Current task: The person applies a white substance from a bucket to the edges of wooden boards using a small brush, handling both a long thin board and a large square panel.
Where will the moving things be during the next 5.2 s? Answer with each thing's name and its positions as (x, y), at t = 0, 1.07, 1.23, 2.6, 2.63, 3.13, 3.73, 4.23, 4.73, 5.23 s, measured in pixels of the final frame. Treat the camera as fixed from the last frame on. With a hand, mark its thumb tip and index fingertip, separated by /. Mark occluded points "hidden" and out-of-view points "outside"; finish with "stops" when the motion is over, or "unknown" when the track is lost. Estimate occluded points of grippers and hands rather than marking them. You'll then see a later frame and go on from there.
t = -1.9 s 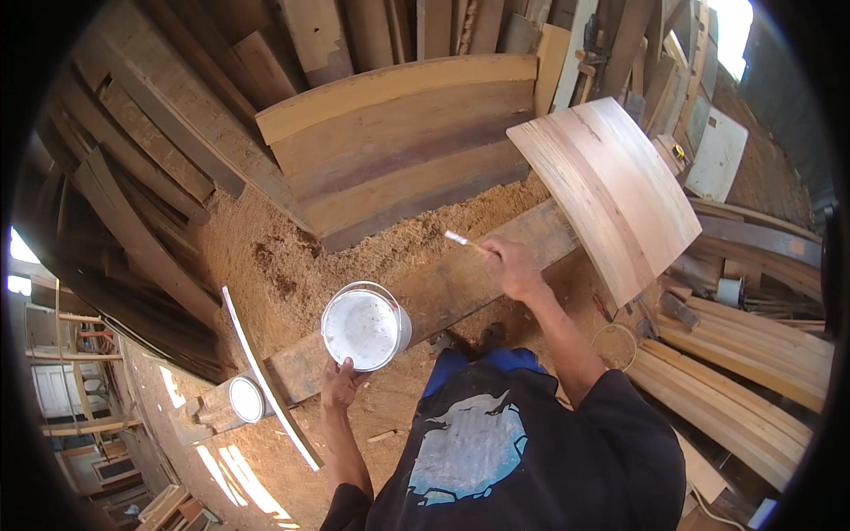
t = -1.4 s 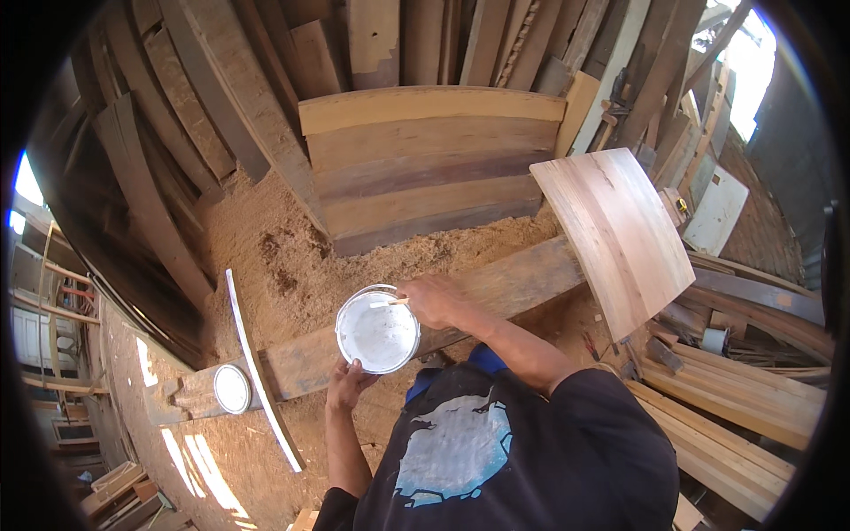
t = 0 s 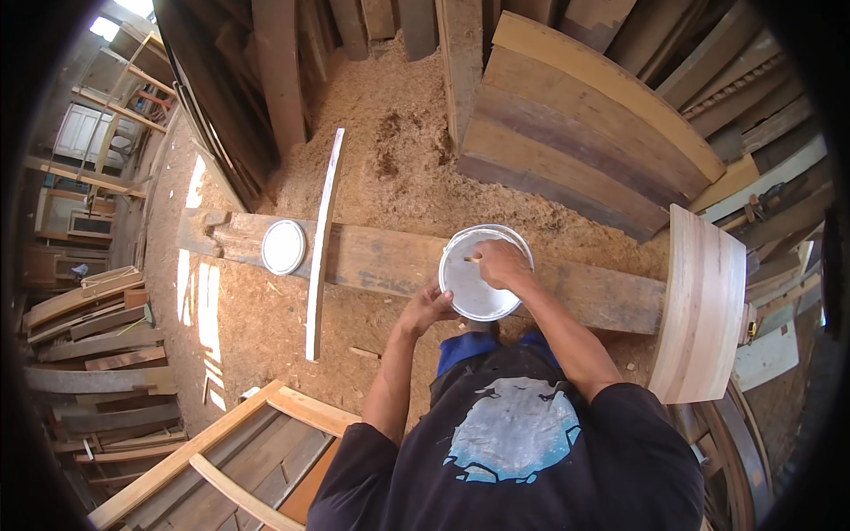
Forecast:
white plastic bucket: (485, 273) (531, 291) stops
small brush: (473, 259) (700, 307) (722, 309) (762, 352) (765, 352) (817, 325) (821, 241) stops
large square wooden panel: (701, 305) (701, 305) (701, 305) (743, 334) (747, 335) (768, 343) (782, 349) (790, 361) stops
left hand: (452, 291)/(455, 279) (584, 350)/(576, 341) (627, 355)/(614, 346) (716, 336)/(711, 294) (728, 337)/(725, 293) (780, 377)/(791, 325) (787, 404)/(798, 335) (793, 411)/(799, 337) (792, 412)/(799, 339) unknown
right hand: (486, 264)/(480, 259) (709, 326)/(705, 316) (728, 329)/(725, 319) (756, 365)/(755, 363) (759, 366)/(758, 363) (812, 344)/(813, 336) (823, 261)/(823, 252) (820, 254)/(819, 245) (823, 261)/(820, 249) (824, 261)/(821, 249)

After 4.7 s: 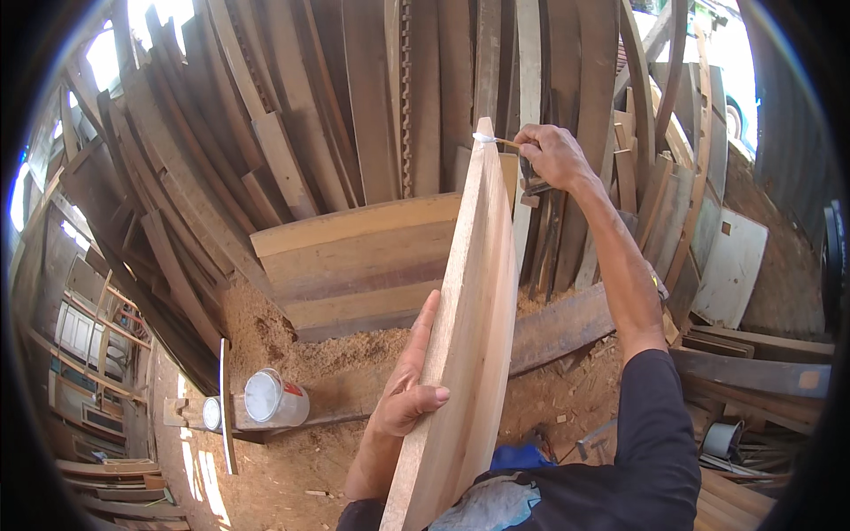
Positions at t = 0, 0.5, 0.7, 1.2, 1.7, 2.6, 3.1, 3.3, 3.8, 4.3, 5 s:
small brush: (498, 141) (506, 137) (508, 137) (503, 160) (506, 130) (507, 149) (502, 116) (508, 121) (577, 192) (514, 410) (547, 357)
large square wooden panel: (465, 329) (470, 315) (472, 309) (478, 294) (479, 278) (486, 261) (505, 260) (511, 280) (478, 313) (472, 319) (430, 322)
right hand: (530, 147)/(522, 142) (535, 143)/(527, 139) (533, 138)/(527, 135) (537, 158)/(531, 157) (535, 129)/(530, 126) (539, 147)/(531, 147) (525, 121)/(521, 122) (533, 131)/(528, 129) (566, 214)/(572, 228) (498, 412)/(494, 422) (533, 365)/(540, 376)

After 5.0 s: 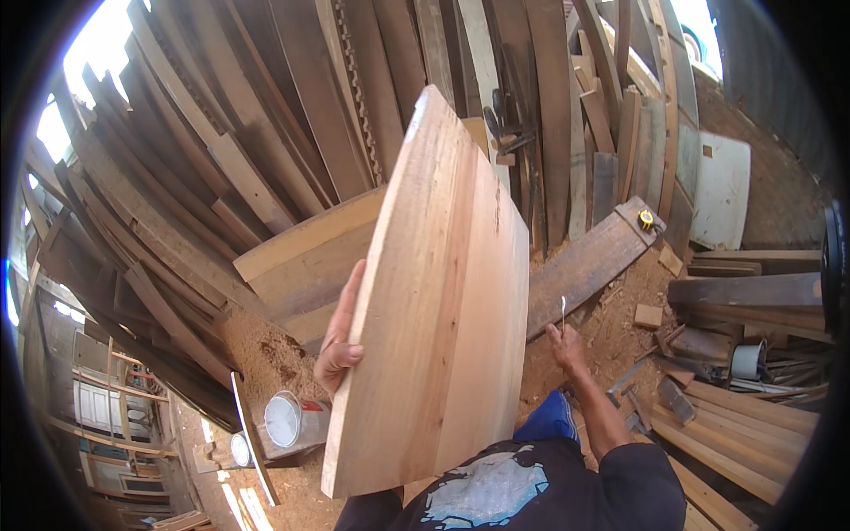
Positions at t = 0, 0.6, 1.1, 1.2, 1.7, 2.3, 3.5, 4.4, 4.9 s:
small brush: (563, 313) (511, 62) (525, 73) (528, 68) (528, 89) (525, 63) (530, 85) (547, 115) (544, 144)
large square wooden panel: (436, 303) (481, 250) (514, 242) (517, 239) (526, 229) (529, 225) (533, 234) stops
left hand: (370, 354)/(369, 261) (464, 365)/(446, 259) (520, 380)/(484, 266) (522, 378)/(487, 268) (529, 379)/(489, 271) (531, 381)/(492, 273) (535, 385)/(497, 269) (538, 381)/(500, 269) (540, 378)/(501, 268)
right hand: (551, 324)/(560, 335) (543, 66)/(525, 61) (552, 72)/(539, 69) (555, 72)/(542, 68) (561, 86)/(547, 84) (557, 66)/(544, 65) (563, 85)/(549, 84) (578, 113)/(564, 112) (583, 130)/(572, 129)

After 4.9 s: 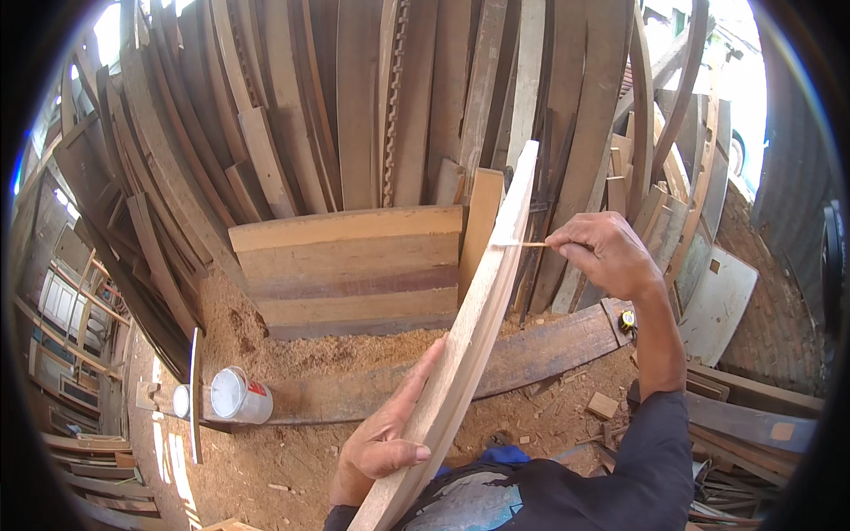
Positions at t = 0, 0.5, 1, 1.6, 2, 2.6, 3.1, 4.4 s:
small brush: (523, 244) (534, 240) (527, 210) (551, 142) (534, 143) (543, 172) (544, 158) (532, 211)
right hand: (567, 242)/(556, 237) (572, 245)/(560, 236) (570, 207)/(555, 207) (582, 153)/(575, 149) (557, 130)/(558, 130) (572, 166)/(564, 167) (571, 167)/(565, 164) (565, 212)/(558, 204)

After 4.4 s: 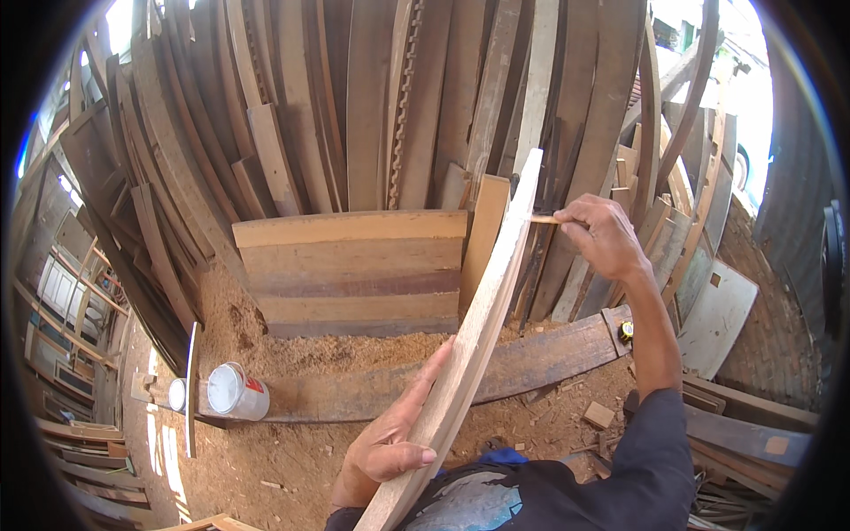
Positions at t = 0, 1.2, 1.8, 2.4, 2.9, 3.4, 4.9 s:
small brush: (541, 219) (542, 213) (560, 177) (554, 154) (562, 144) (526, 239) (559, 208)
large square wooden panel: (474, 342) (475, 341) (482, 341) (480, 340) (480, 344) (474, 353) (411, 398)
left hand: (429, 470)/(444, 350) (425, 463)/(441, 352) (436, 465)/(448, 350) (430, 469)/(441, 354) (427, 466)/(441, 352) (431, 462)/(448, 351) (325, 514)/(310, 449)
right hand: (573, 222)/(566, 214) (573, 221)/(562, 214) (577, 192)/(569, 188) (582, 162)/(576, 156) (583, 158)/(574, 153) (569, 246)/(556, 241) (591, 223)/(588, 216)

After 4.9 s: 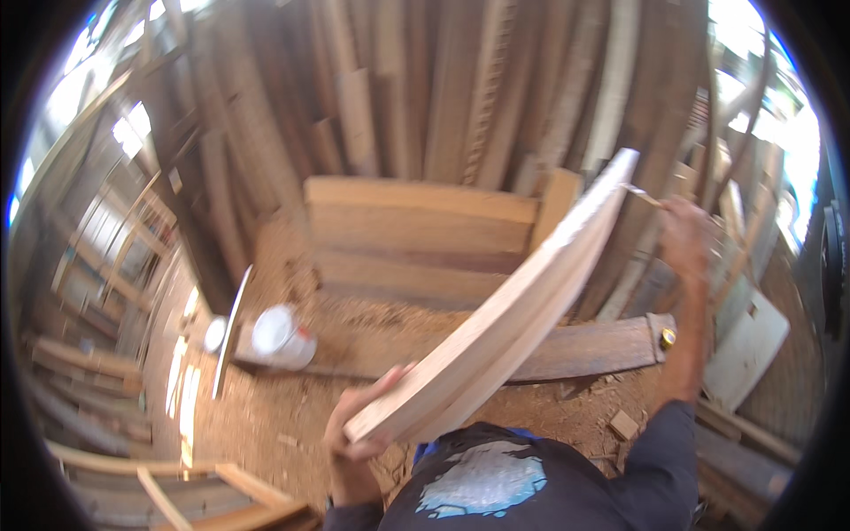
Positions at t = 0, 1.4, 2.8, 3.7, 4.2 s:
small brush: (643, 195) (234, 324) (289, 328) (183, 267) (465, 234)
large square wooden panel: (511, 325) (450, 310) (366, 305) (490, 290) (466, 311)
left hand: (390, 441)/(397, 367) (411, 373)/(421, 322) (344, 357)/(377, 304) (419, 362)/(423, 349) (411, 356)/(419, 345)
right hand: (667, 212)/(664, 207) (252, 322)/(251, 320) (296, 327)/(298, 328) (202, 274)/(204, 269) (487, 274)/(483, 254)

